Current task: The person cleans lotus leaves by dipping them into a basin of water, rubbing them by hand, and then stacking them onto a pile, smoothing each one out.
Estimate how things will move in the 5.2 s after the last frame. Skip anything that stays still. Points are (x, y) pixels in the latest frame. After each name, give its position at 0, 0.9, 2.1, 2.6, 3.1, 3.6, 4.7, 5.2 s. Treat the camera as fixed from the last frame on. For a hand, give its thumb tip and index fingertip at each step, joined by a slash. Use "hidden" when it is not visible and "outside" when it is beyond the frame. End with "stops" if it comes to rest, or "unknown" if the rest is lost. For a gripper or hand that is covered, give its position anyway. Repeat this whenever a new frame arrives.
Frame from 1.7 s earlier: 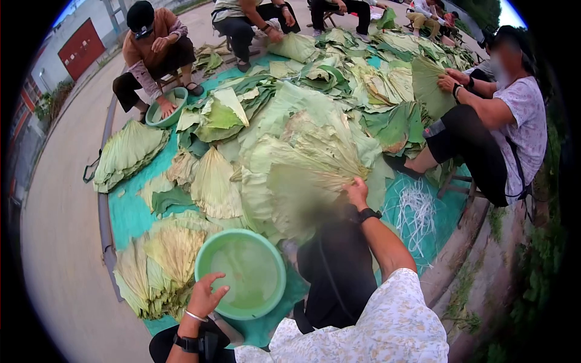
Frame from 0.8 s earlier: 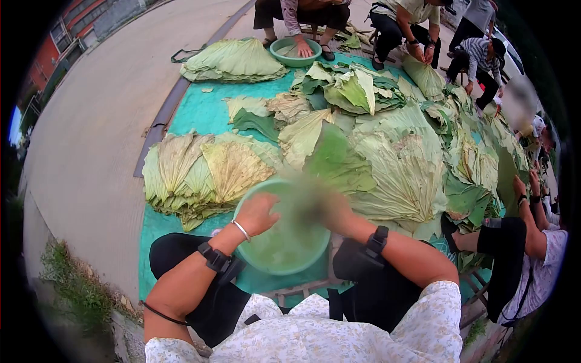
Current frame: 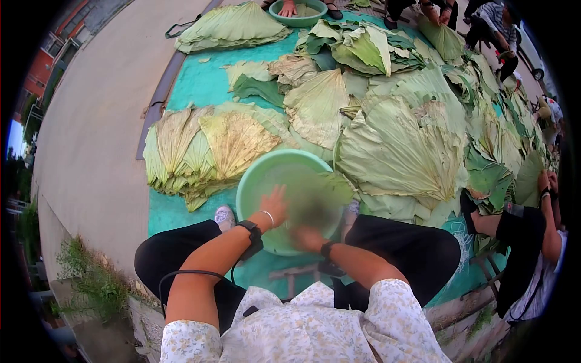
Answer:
folded pale green lotus leaf: (318, 193) (294, 197) (291, 203) (290, 197) (292, 196) (291, 201) (282, 201) (287, 200)
left hand: (284, 215)/(288, 199) (288, 217)/(282, 200) (282, 224)/(282, 202) (285, 233)/(285, 201) (279, 222)/(280, 205) (276, 207)/(275, 203) (274, 188)/(269, 177) (279, 190)/(276, 191)
right hand: (293, 235)/(293, 231) (302, 218)/(299, 204) (294, 227)/(287, 213) (300, 215)/(292, 202) (287, 239)/(287, 236) (288, 200)/(289, 196) (302, 181)/(302, 177) (308, 174)/(307, 172)

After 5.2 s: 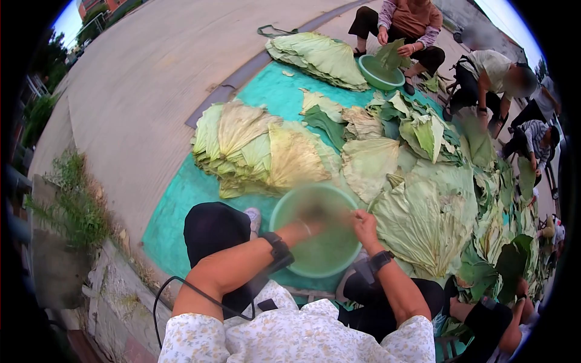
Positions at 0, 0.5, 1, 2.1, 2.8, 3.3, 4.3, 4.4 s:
folded pale green lotus leaf: (330, 227) (328, 228) (331, 231) (339, 221) (333, 223) (335, 205) (266, 137) (266, 137)
left hand: (330, 217)/(327, 216) (334, 219)/(330, 220) (336, 220)/(333, 222) (332, 208)/(332, 208) (328, 211)/(330, 211) (326, 185)/(327, 184) (252, 160)/(258, 155) (253, 164)/(258, 160)
right hand: (354, 214)/(353, 212) (354, 214)/(353, 210) (355, 214)/(355, 207) (352, 215)/(350, 210) (353, 220)/(352, 216) (357, 196)/(358, 195) (278, 156)/(273, 151) (278, 160)/(273, 154)

